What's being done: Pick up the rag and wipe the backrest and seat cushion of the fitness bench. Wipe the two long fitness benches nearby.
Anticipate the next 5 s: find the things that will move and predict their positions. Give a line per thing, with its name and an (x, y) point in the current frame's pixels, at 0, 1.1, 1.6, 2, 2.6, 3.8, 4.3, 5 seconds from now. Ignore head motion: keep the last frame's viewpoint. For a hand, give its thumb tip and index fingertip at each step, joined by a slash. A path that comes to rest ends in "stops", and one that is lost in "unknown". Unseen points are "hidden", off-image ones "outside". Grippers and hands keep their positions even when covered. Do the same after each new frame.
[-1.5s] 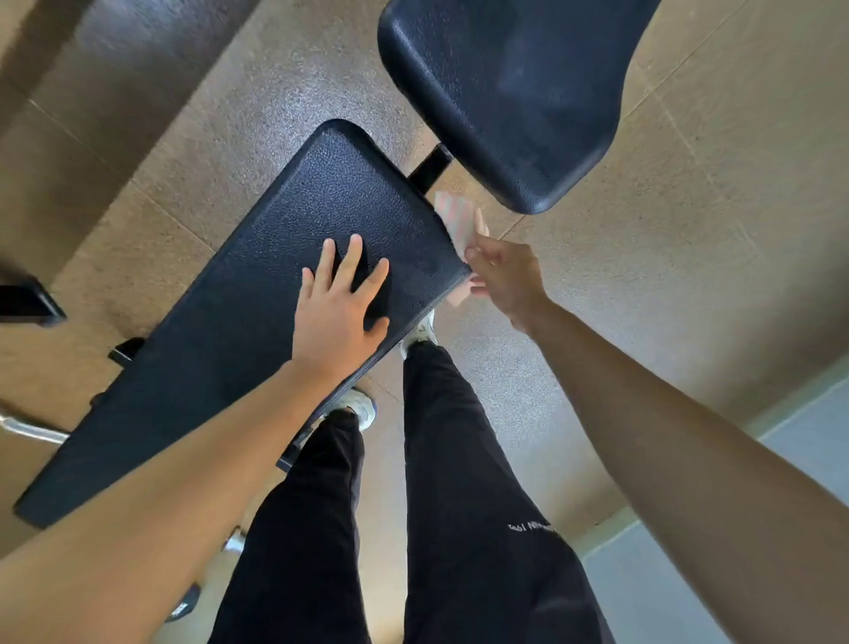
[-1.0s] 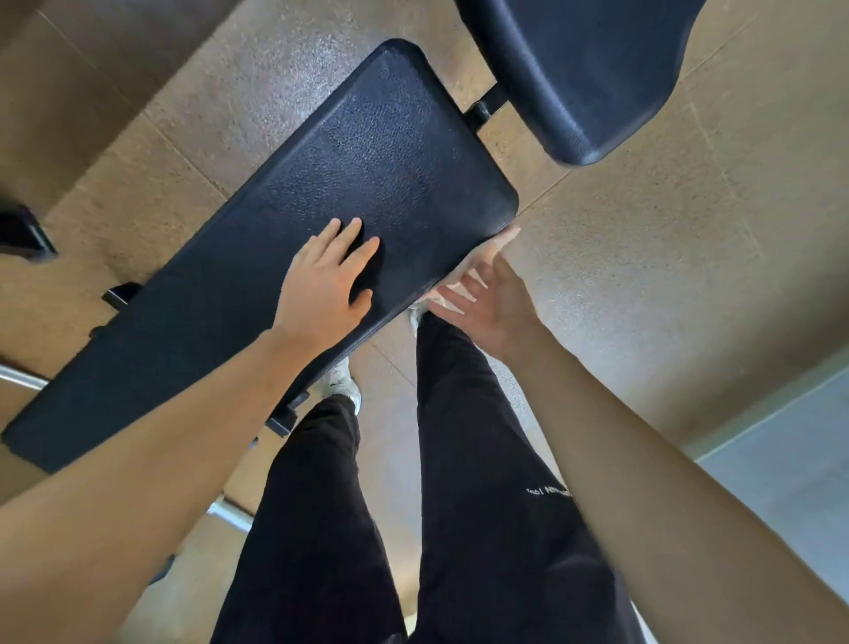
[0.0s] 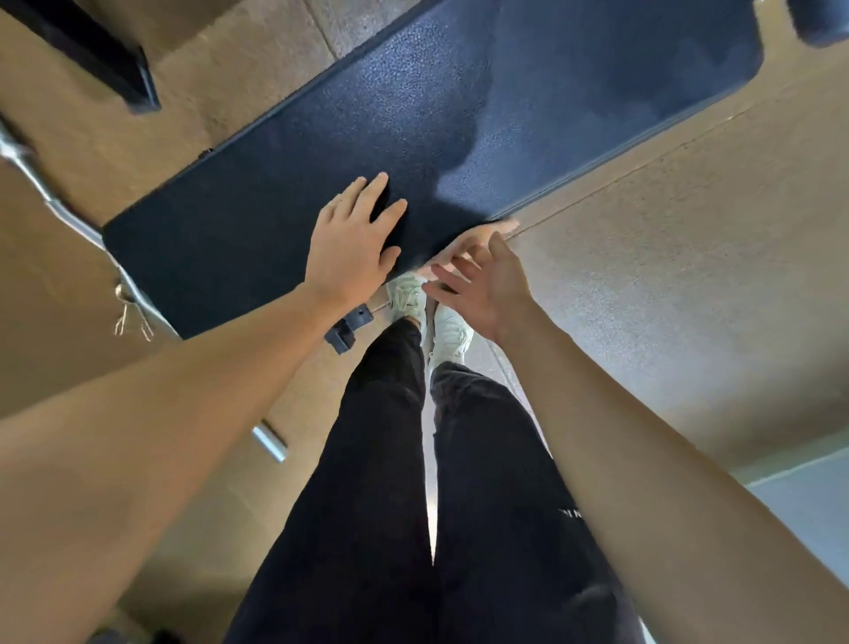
pink and white striped rag: (464, 244) (305, 331) (213, 375) (16, 387) outside outside outside outside
left hand: (390, 248)/(395, 203) (229, 407)/(213, 362) (154, 428)/(146, 386) (50, 443)/(37, 409) outside outside outside outside
right hand: (487, 236)/(453, 245) (295, 336)/(296, 342) (217, 378)/(210, 378) (28, 390)/(24, 398) outside unknown

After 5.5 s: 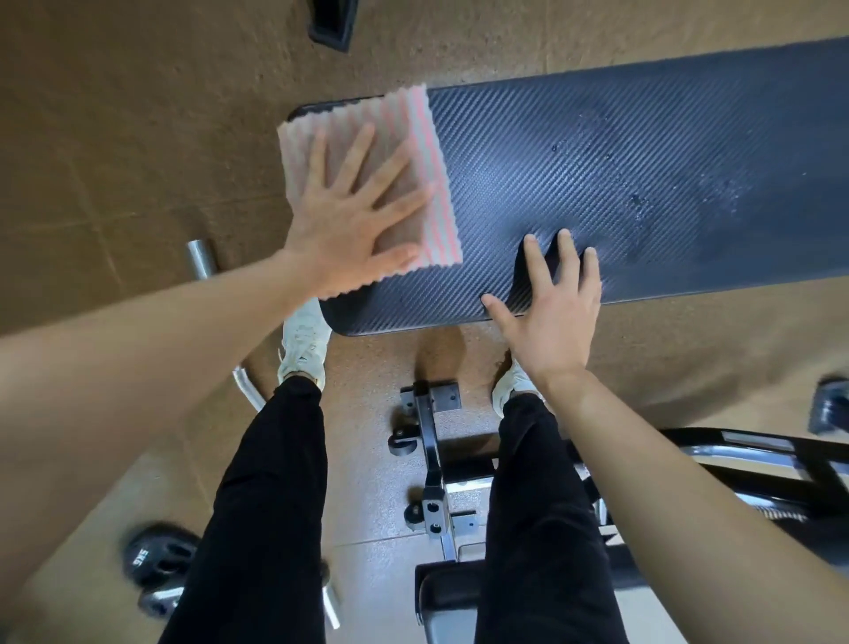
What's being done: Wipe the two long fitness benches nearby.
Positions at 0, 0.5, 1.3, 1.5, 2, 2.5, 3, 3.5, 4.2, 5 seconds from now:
pink and white striped rag: (370, 186) (427, 163) (531, 137) (544, 146) (579, 235) (683, 142) (699, 236) (824, 128) (802, 205) outside
left hand: (420, 247)/(429, 175) (484, 210)/(493, 134) (592, 172)/(601, 107) (597, 189)/(616, 122) (603, 302)/(638, 260) (711, 201)/(744, 138) (698, 310)/(742, 276) (827, 187)/outside (801, 284)/(841, 244) outside
right hand: (489, 295)/(534, 240) (533, 312)/(547, 265) (635, 285)/(686, 251) (635, 287)/(685, 252) (713, 299)/(738, 274) (746, 276)/(804, 253) (830, 294)/outside outside outside outside

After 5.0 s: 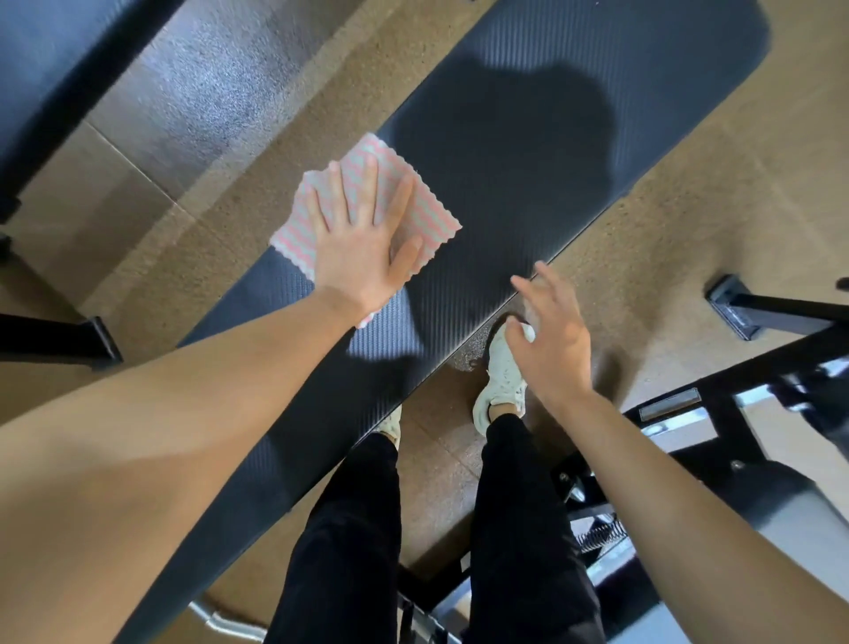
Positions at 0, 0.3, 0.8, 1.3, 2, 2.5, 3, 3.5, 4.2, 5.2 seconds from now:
pink and white striped rag: (366, 226) (419, 254) (426, 212) (486, 128) (534, 138) (553, 36) (596, 95) outside (719, 10) outside
left hand: (414, 233)/(396, 176) (475, 295)/(479, 238) (483, 252)/(485, 195) (548, 148)/(530, 86) (587, 166)/(585, 111) (603, 54)/outside (650, 124)/(649, 93) outside (705, 65)/(698, 7) (648, 121)/(595, 76)
right hand: (513, 317)/(515, 278) (569, 226)/(613, 184) (569, 222)/(607, 177) (601, 218)/(620, 176) (669, 140)/(721, 82) (665, 140)/(713, 85) (753, 73)/(772, 36) (738, 78)/(757, 42) (767, 43)/(766, 17) outside

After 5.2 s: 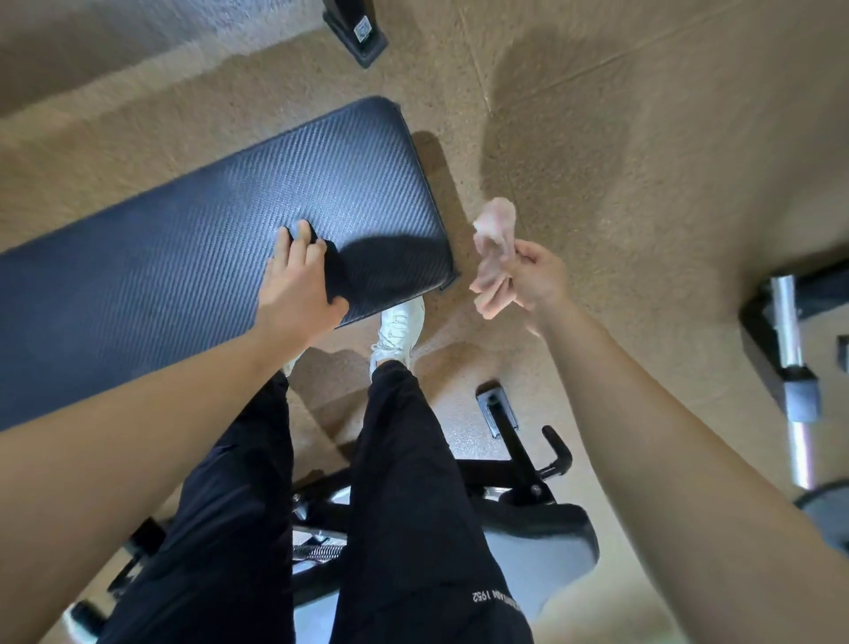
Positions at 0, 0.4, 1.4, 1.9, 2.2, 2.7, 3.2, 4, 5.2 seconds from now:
pink and white striped rag: (495, 255) (454, 256) (424, 170) (356, 97) (335, 99) (258, 129) (155, 169) (26, 222) outside
left hand: (337, 300)/(316, 245) (333, 303)/(313, 243) (315, 309)/(313, 253) (316, 304)/(313, 245) (288, 306)/(281, 256) (174, 312)/(140, 274) (108, 332)/(44, 303) (109, 333)/(45, 300) outside
right hand: (499, 264)/(499, 253) (465, 245)/(447, 256) (407, 117)/(403, 158) (342, 27)/(355, 108) (287, 46)/(339, 113) (204, 101)/(260, 142) (66, 155)/(158, 178) outside/(65, 229) outside

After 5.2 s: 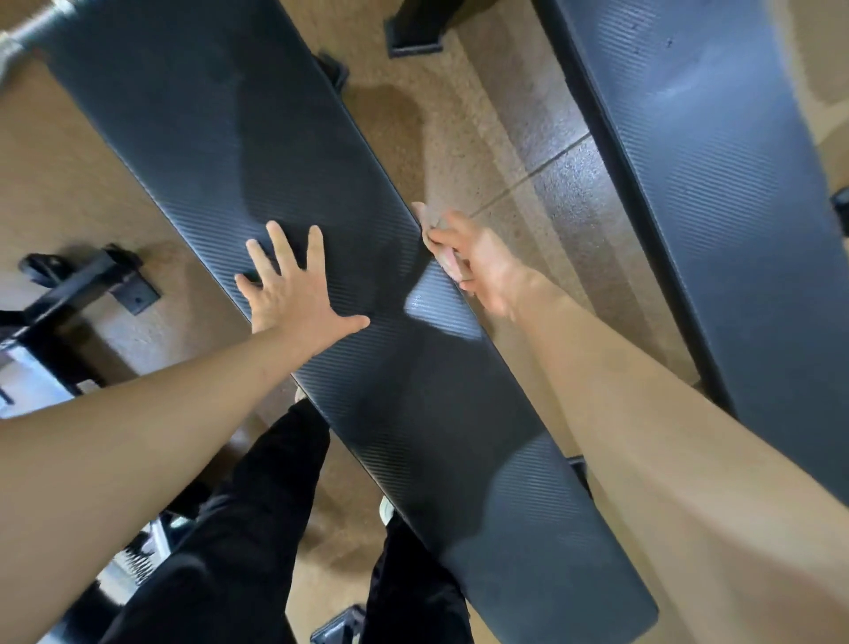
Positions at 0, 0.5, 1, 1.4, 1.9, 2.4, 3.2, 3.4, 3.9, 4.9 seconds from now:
pink and white striped rag: (442, 248) (390, 173) (331, 88) (282, 12) outside outside outside outside outside (26, 52)
left hand: (375, 321)/(310, 224) (345, 313)/(304, 218) (259, 176)/(196, 92) (241, 187)/(171, 72) (246, 189)/(179, 79) (233, 175)/(177, 72) outside outside (50, 5)/(82, 10) (24, 40)/(35, 35)
right hand: (445, 230)/(439, 250) (391, 115)/(365, 165) (326, 33)/(313, 77) outside outside outside outside outside (156, 58)/outside (189, 117)/(162, 17)

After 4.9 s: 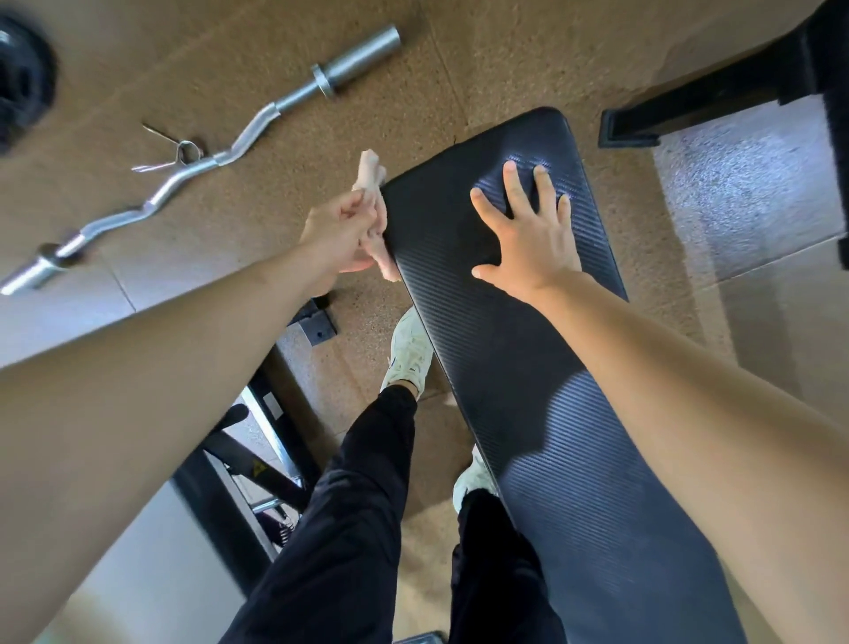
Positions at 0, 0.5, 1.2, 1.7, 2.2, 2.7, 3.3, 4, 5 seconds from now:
pink and white striped rag: (374, 215) (392, 279) (422, 338) (463, 426) (497, 491) (529, 556) (551, 606) (545, 600) outside
left hand: (376, 207)/(384, 202) (381, 260)/(401, 270) (395, 313)/(432, 331) (439, 404)/(468, 416) (486, 465)/(503, 487) (521, 540)/(533, 547) (550, 585)/(537, 591) outside/(550, 601) outside
right hand: (477, 269)/(480, 187) (477, 270)/(481, 191) (529, 444)/(546, 380) (548, 467)/(569, 417) (563, 565)/(607, 525) (573, 565)/(608, 532) (556, 635)/(524, 616) (563, 630)/(545, 599) outside

